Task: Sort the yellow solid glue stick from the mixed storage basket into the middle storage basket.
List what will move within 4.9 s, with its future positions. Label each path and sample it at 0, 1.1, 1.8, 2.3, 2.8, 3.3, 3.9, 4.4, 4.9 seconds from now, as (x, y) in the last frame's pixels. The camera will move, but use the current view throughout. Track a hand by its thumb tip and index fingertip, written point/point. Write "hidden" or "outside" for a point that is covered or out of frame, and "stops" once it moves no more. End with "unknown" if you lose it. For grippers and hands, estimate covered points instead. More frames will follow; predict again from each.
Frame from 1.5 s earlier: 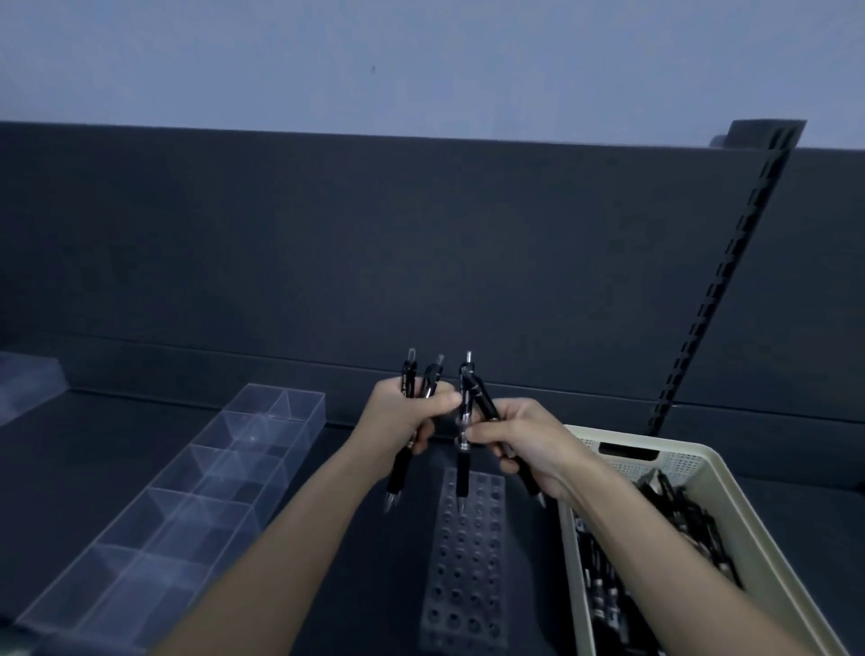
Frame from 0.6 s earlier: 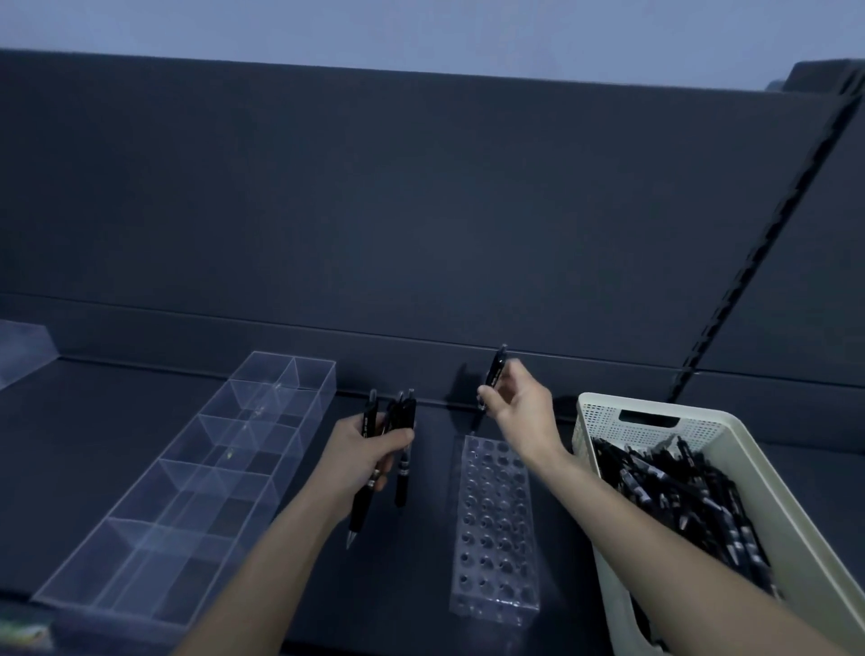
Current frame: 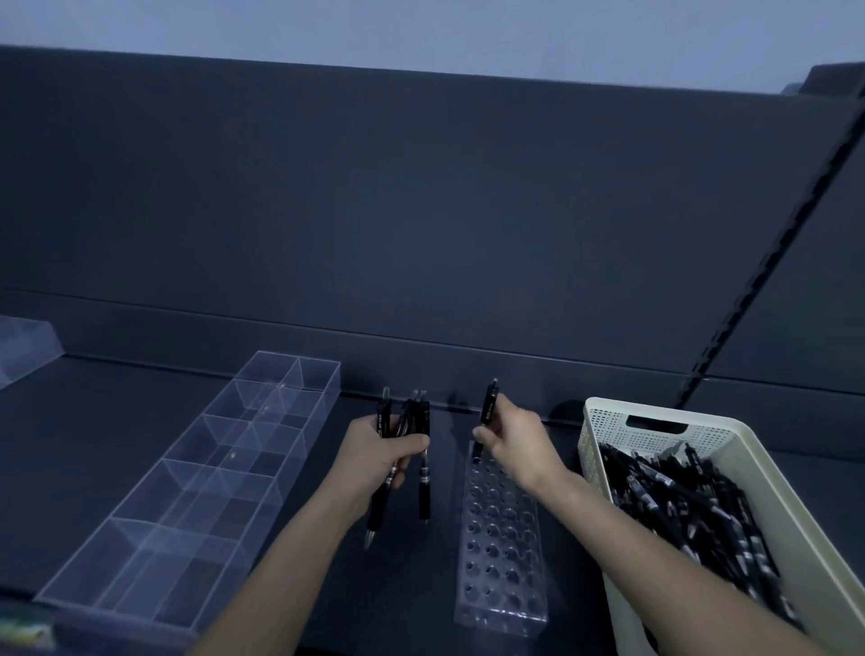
black click pen: (424, 457) (487, 449) (512, 399) (499, 424) stops
black click pen: (396, 457) (449, 462) (408, 475) (416, 472) (466, 478) (548, 400) (515, 428) stops
black click pen: (378, 467) (430, 466) (396, 475) (402, 475) (452, 481) (422, 449) (439, 458) (496, 459) (563, 398)
left hand: (428, 442)/(415, 443) (491, 457)/(485, 452) (430, 420)/(430, 433) (427, 439)/(430, 433) (494, 453)/(489, 439) (451, 423)/(437, 442) (443, 455)/(458, 441) (502, 449)/(509, 440) (495, 503)/(490, 493)
right hand: (475, 422)/(484, 411) (498, 403)/(506, 424) (514, 389)/(513, 400) (499, 419)/(505, 429) (492, 421)/(505, 448) (556, 379)/(563, 392) (515, 417)/(518, 402) (522, 417)/(526, 425) (557, 389)/(569, 402)

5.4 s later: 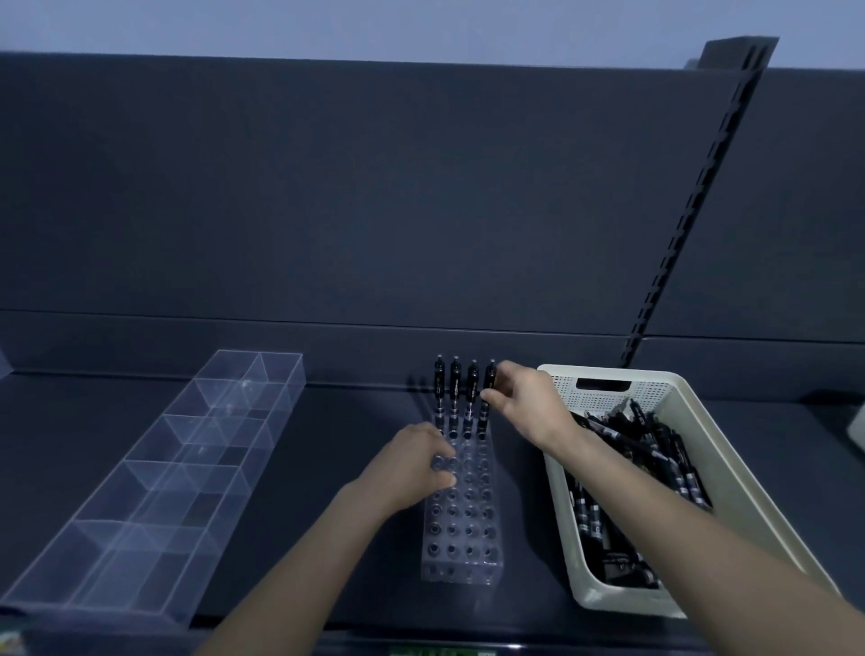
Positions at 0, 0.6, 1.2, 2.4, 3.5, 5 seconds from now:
black click pen: hidden hidden hidden (750, 397) (459, 393) (439, 410)
black click pen: hidden hidden hidden (722, 421) (373, 435) (384, 433)
black click pen: hidden hidden hidden (630, 396) (361, 414) (367, 419)
black click pen: hidden hidden hidden (619, 401) (350, 416) (356, 422)
black click pen: hidden hidden hidden (606, 378) (337, 398) (343, 396)
left hand: (458, 473)/(457, 444) (552, 433)/(553, 434) (591, 495)/(569, 449) (639, 393)/(639, 402) (380, 433)/(367, 433) (392, 430)/(379, 427)
right hand: (481, 388)/(495, 388) (692, 424)/(679, 413) (674, 516)/(665, 496) (695, 439)/(747, 460) (449, 404)/(450, 415) (436, 422)/(448, 426)

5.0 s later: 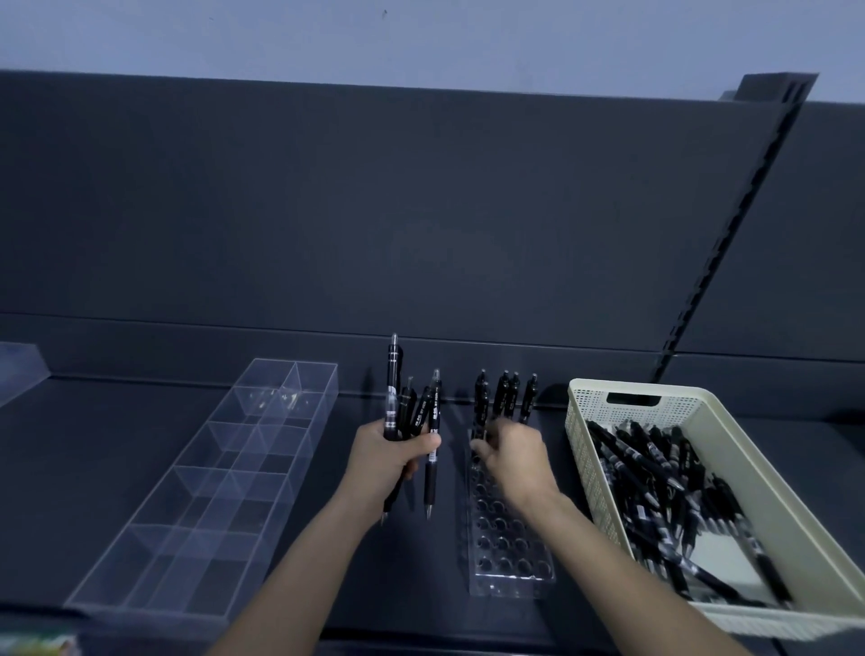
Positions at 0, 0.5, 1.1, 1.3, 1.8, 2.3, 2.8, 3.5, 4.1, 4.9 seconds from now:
black click pen: (432, 444) (516, 422) (498, 422) stops
black click pen: (415, 430) (438, 456) (421, 435) (427, 435) (485, 430) (539, 405) (508, 422) stops
black click pen: (404, 433) (431, 437) (413, 438) (413, 443) (463, 442) (440, 433) (441, 423) (503, 427) (566, 411) (524, 426)
black click pen: (392, 407) (423, 416) (404, 416) (406, 417) (451, 424) (430, 426) (428, 430) (486, 435) (461, 431) (458, 437)
left hand: (438, 441)/(428, 438) (463, 437)/(459, 450) (427, 439)/(440, 425) (429, 445)/(436, 442) (477, 455)/(482, 451) (449, 435)/(458, 445) (438, 450)/(455, 442) (498, 462)/(513, 462) (470, 445)/(484, 460) (453, 455)/(461, 451)
right hand: (476, 434)/(487, 438) (521, 397)/(528, 417) (499, 404)/(509, 420) (494, 421)/(502, 433) (483, 424)/(485, 434) (542, 391)/(544, 404) (510, 422)/(517, 432) (502, 426)/(504, 447) (565, 396)/(567, 410) (524, 429)/(535, 433)

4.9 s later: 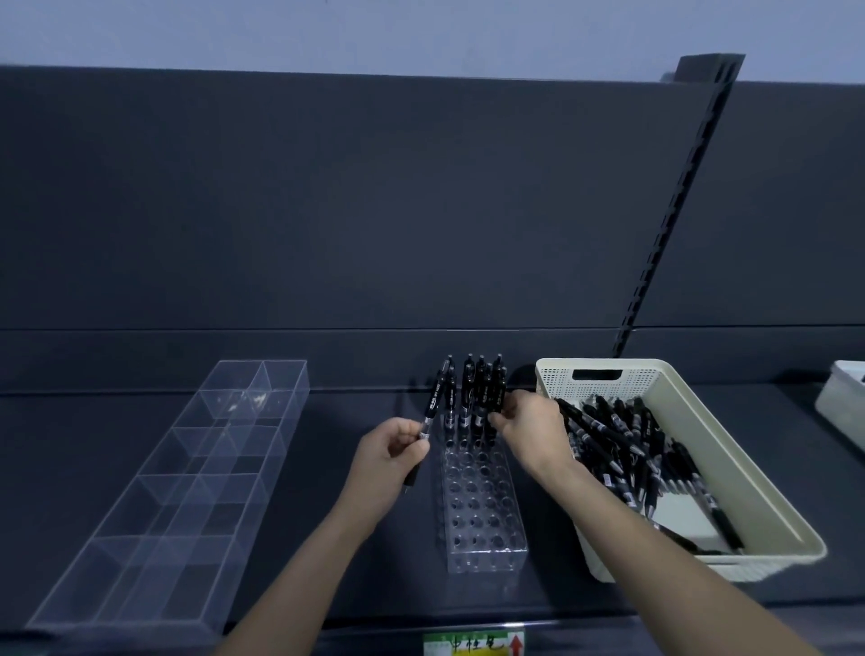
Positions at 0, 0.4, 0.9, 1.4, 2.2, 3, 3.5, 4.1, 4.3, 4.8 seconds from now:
black click pen: (428, 422) (461, 423) (464, 410) (454, 421) (456, 416) (456, 416) (456, 416) (456, 416) (456, 416) hidden
black click pen: hidden hidden hidden hidden hidden hidden (709, 424) (722, 413) (723, 391) (564, 389)
black click pen: hidden hidden hidden hidden hidden hidden (692, 447) (612, 439) (583, 436) (504, 427)
black click pen: hidden hidden hidden hidden hidden hidden (601, 395) (674, 417) (678, 406) (485, 435)
black click pen: hidden hidden hidden hidden hidden hidden (591, 389) (663, 407) (663, 399) (472, 423)
left hand: (425, 440)/(432, 436) (461, 447)/(463, 437) (453, 487)/(452, 452) (456, 484)/(458, 451) (618, 429)/(607, 447) (607, 436)/(619, 423) (597, 406)/(604, 408) (690, 442)/(696, 439) (692, 438)/(703, 436) (514, 436)/(519, 435)
right hand: (494, 410)/(505, 413) (454, 414)/(470, 434) (459, 399)/(475, 415) (461, 414)/(467, 407) (684, 437)/(689, 456) (630, 433)/(629, 434) (687, 405)/(688, 405) (697, 397)/(705, 395) (695, 382)/(710, 383) (550, 400)/(567, 412)

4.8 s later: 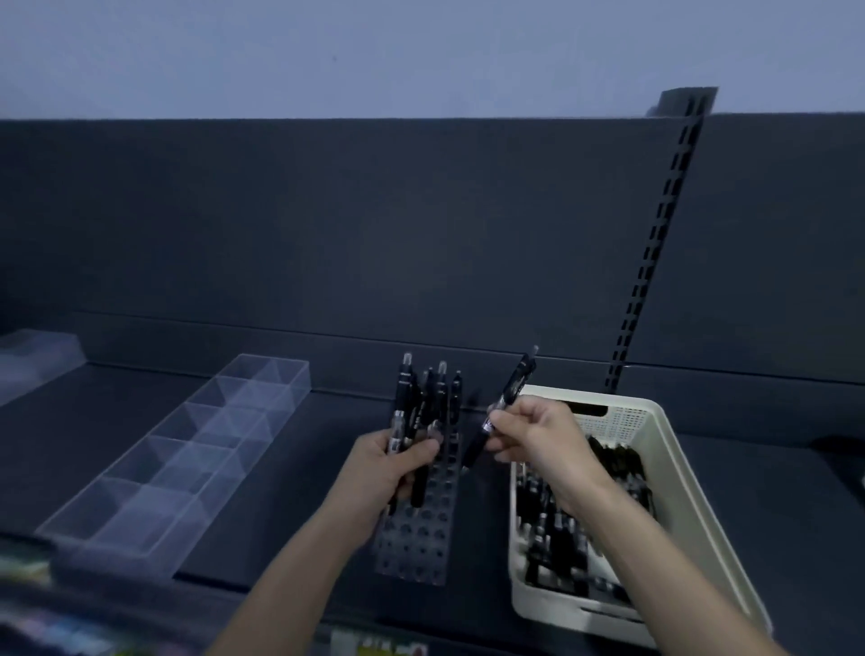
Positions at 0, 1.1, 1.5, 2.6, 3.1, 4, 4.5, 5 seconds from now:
black click pen: (500, 408) (427, 424) (426, 426) (425, 431) (425, 431) (425, 431) (425, 431) hidden
black click pen: (430, 436) (350, 441) (393, 452) (438, 427) (437, 429) (436, 434) (436, 434) hidden
black click pen: (409, 440) (323, 435) (367, 440) (349, 442) (402, 433) (449, 433) (448, 435) hidden
black click pen: (399, 426) (312, 426) (355, 436) (337, 448) (380, 444) (367, 436) (374, 447) (407, 447)
left hand: (437, 446)/(444, 446) (357, 451)/(349, 443) (399, 470)/(387, 458) (354, 452)/(358, 457) (395, 456)/(410, 452) (365, 452)/(371, 453) (376, 456)/(383, 445) (395, 467)/(401, 444)
right hand: (487, 418)/(495, 430) (419, 435)/(430, 443) (396, 427)/(410, 453) (439, 432)/(443, 447) (422, 426)/(417, 432) (454, 426)/(460, 433) (453, 428)/(461, 426) (420, 424)/(424, 444)

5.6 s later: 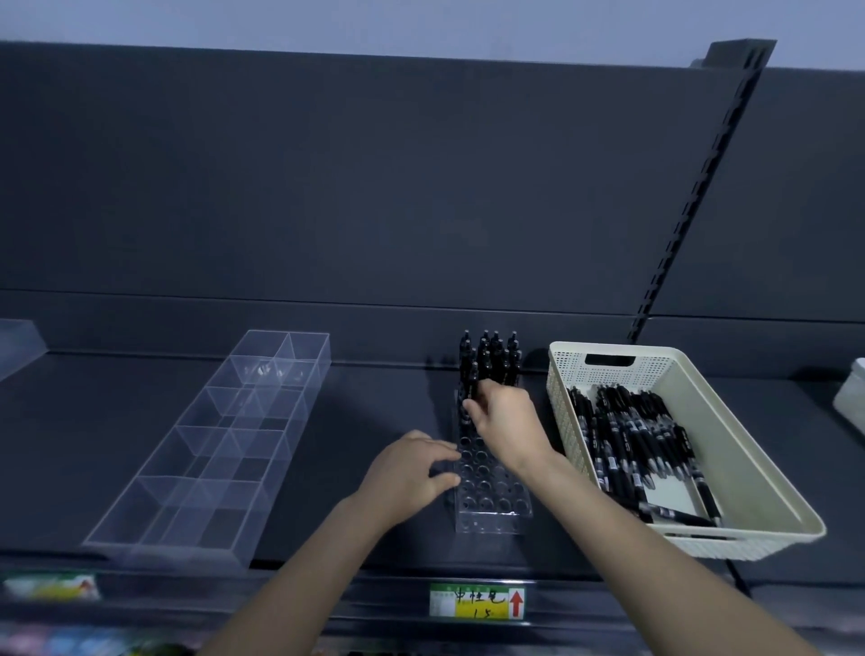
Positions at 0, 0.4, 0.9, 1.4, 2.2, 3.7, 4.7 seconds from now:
bunch of black click pens: hidden hidden hidden hidden (601, 432) (666, 361) (404, 436)
black click pen: hidden hidden hidden hidden (672, 437) (739, 376) (438, 415)
black click pen: hidden hidden hidden hidden hidden (754, 395) (531, 375)
left hand: (462, 469)/(465, 438) (436, 385)/(445, 381) (467, 349)/(476, 350) (470, 339)/(482, 326) (622, 444)/(594, 433) (676, 333)/(687, 342) (435, 453)/(427, 440)
right hand: (467, 397)/(483, 411) (496, 373)/(495, 373) (489, 352)/(485, 355) (533, 353)/(531, 347) (669, 444)/(670, 449) (719, 390)/(767, 401) (529, 372)/(525, 371)

